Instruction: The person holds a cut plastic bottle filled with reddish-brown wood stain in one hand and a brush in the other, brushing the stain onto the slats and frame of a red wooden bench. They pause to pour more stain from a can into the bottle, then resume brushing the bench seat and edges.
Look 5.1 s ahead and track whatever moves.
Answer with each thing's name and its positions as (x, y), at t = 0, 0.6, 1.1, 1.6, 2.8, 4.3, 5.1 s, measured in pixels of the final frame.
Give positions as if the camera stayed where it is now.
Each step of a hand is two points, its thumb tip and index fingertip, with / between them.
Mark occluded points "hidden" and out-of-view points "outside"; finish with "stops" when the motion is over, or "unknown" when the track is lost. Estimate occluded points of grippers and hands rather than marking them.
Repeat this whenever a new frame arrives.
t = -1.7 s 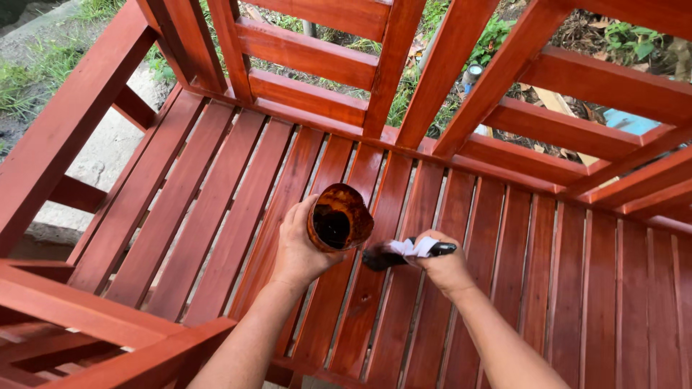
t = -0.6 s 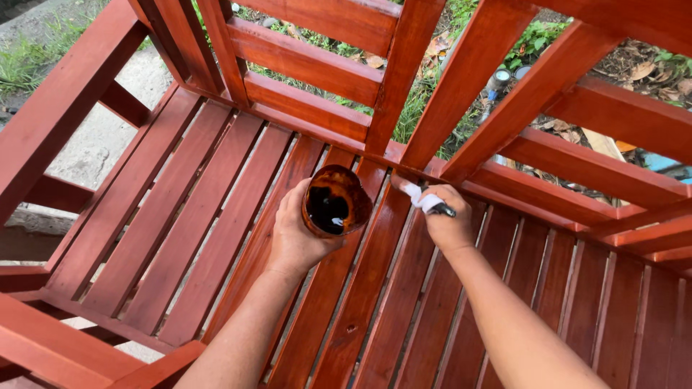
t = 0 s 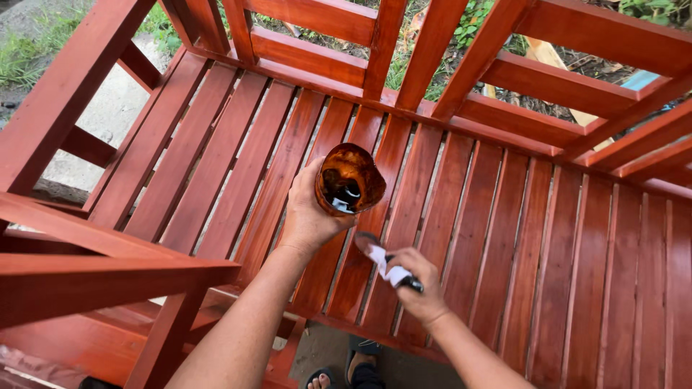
cut plastic bottle of wood stain: (349, 180) (355, 200) (361, 177) (376, 146) (378, 196) (388, 160) (410, 155)
paintbrush with cloth-wrapped black handle: (387, 264) (376, 354) (433, 245) (446, 157) (398, 294) (453, 186) (460, 182)
left hand: (355, 218)/(326, 160) (362, 239)/(330, 178) (367, 211)/(338, 155) (385, 176)/(354, 126) (384, 232)/(352, 175) (397, 192)/(366, 138) (417, 188)/(388, 134)
right hand: (396, 274)/(389, 269) (384, 366)/(382, 364) (444, 251)/(438, 248) (452, 158)/(448, 156) (403, 307)/(398, 298) (451, 191)/(458, 182) (461, 186)/(461, 180)

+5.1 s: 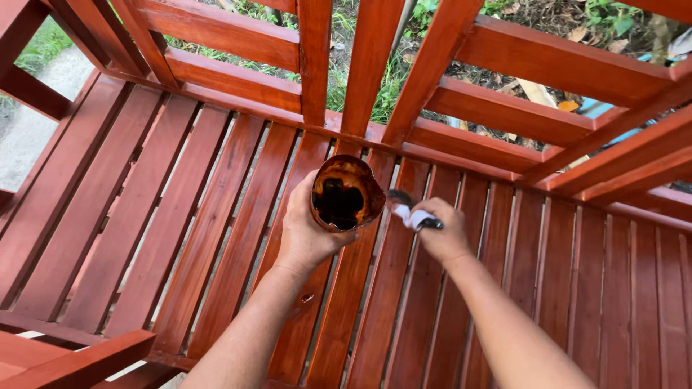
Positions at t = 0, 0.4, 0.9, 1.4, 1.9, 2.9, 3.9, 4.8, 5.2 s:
cut plastic bottle of wood stain: (346, 194) (352, 225) (363, 266) (370, 266) (360, 219) (369, 188) (390, 312) (391, 223) (388, 198)
paintbrush with cloth-wrapped black handle: (412, 214) (386, 303) outside outside (431, 256) (441, 183) outside (435, 273) (462, 191)
left hand: (356, 231)/(320, 171) (358, 267)/(326, 201) (370, 311)/(337, 238) (373, 312)/(342, 239) (371, 260)/(337, 193) (380, 224)/(345, 164) (392, 355)/(368, 280) (398, 265)/(368, 197) (398, 234)/(367, 175)
right hand: (413, 218)/(412, 211) (393, 314)/(386, 305) outside outside (431, 264)/(436, 258) (435, 188)/(438, 182) outside (435, 276)/(435, 265) (463, 194)/(466, 189)

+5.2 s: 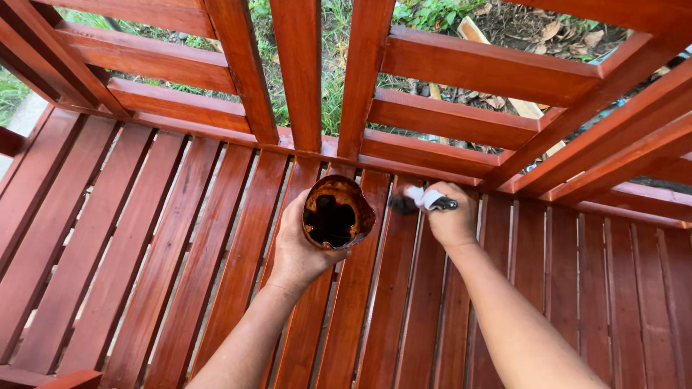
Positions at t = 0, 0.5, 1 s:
cut plastic bottle of wood stain: (336, 213) (344, 208) (360, 223)
paintbrush with cloth-wrapped black handle: (422, 199) (440, 200) (428, 243)
left hand: (349, 249)/(312, 191) (356, 245)/(320, 186) (369, 262)/(334, 199)
right hand: (423, 202)/(425, 197) (444, 204)/(442, 201) (425, 250)/(427, 244)

